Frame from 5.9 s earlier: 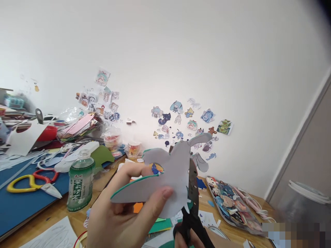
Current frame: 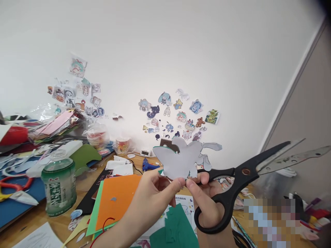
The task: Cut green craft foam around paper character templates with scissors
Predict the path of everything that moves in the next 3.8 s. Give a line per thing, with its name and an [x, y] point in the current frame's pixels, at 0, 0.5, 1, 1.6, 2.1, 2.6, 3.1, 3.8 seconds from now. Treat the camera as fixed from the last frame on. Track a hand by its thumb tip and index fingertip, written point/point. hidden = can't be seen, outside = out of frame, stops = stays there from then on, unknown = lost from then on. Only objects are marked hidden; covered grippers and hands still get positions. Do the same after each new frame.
large black-handled scissors: [246, 172] [241, 167] [246, 169] [233, 164] [210, 163] [165, 181] [163, 180] [166, 182]
white paper template with green foam cutout: [182, 160] [188, 159] [188, 161] [181, 169] [159, 153] [144, 146] [144, 149] [144, 154]
left hand: [186, 177]/[177, 191] [183, 176]/[173, 193] [179, 179]/[170, 199] [182, 183]/[174, 189] [172, 167]/[168, 186] [158, 156]/[151, 188] [157, 158]/[151, 190] [156, 163]/[152, 194]
right hand: [189, 180]/[199, 184] [185, 185]/[199, 185] [188, 183]/[201, 187] [183, 184]/[198, 188] [192, 207]/[185, 188] [157, 242]/[149, 212] [170, 237]/[153, 208] [156, 188]/[159, 221]

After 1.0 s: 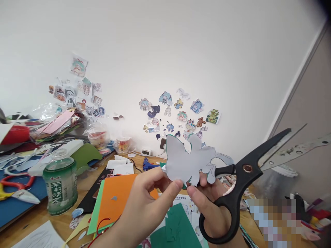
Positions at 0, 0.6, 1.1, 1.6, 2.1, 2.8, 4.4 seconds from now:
large black-handled scissors: [248, 169] [235, 164] [211, 163] [166, 180] [164, 179] [167, 181] [174, 180]
white paper template with green foam cutout: [189, 161] [182, 168] [160, 153] [145, 145] [145, 148] [145, 153] [145, 161]
left hand: [180, 179]/[171, 198] [183, 183]/[175, 189] [174, 167]/[169, 186] [159, 155]/[152, 188] [158, 158]/[153, 190] [157, 162]/[153, 194] [143, 160]/[141, 166]
right hand: [189, 183]/[202, 187] [184, 184]/[199, 188] [193, 207]/[186, 188] [158, 241]/[150, 211] [171, 236]/[154, 207] [157, 188]/[160, 220] [163, 234]/[156, 214]

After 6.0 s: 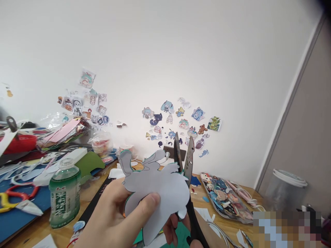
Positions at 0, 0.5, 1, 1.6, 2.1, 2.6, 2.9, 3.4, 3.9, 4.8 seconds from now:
large black-handled scissors: [187, 189] [194, 202] [200, 213] [190, 228] stops
white paper template with green foam cutout: [157, 192] [152, 188] [152, 183] [176, 188] [183, 196] [185, 195] [187, 190] [185, 179] [186, 171] [189, 180]
left hand: [151, 190]/[149, 194] [143, 186]/[144, 186] [149, 176]/[149, 184] [177, 191]/[162, 208] [183, 191]/[168, 208] [175, 185]/[188, 187] [175, 186]/[188, 188] [180, 171]/[180, 176] [180, 169]/[177, 174] [184, 171]/[181, 177]

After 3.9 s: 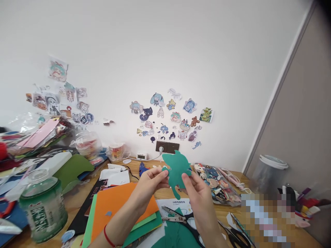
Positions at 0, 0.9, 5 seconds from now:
white paper template with green foam cutout: [177, 170] [181, 182] [196, 195]
left hand: [170, 169]/[168, 174] [175, 170]/[173, 175] [176, 222]/[185, 198]
right hand: [186, 172]/[179, 170] [187, 170]/[191, 166] [219, 210]/[216, 201]

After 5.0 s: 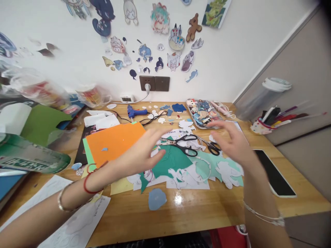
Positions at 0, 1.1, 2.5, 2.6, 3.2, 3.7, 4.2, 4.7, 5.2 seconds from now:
dark green foam sheet with cut edges: [168, 162] [171, 160] [171, 150] [164, 150] [163, 143] [164, 146] [167, 166] [165, 168] [159, 159]
white lobed paper template: [228, 174] [228, 174] [200, 167] [200, 167] [202, 167] [212, 171] [178, 165] [173, 165] [167, 162]
left hand: [164, 150]/[174, 131] [168, 159]/[172, 148] [167, 141]/[166, 138] [166, 137]/[166, 134] [162, 149]/[161, 150] [159, 138]/[158, 138] [167, 155]/[166, 153] [170, 153]/[170, 149] [163, 148]/[163, 143]
right hand: [207, 135]/[206, 128] [223, 157]/[219, 149] [193, 153]/[194, 151] [193, 153]/[194, 151] [194, 149]/[196, 151] [199, 147]/[197, 144] [176, 146]/[177, 147] [176, 156]/[174, 151] [179, 156]/[176, 149]

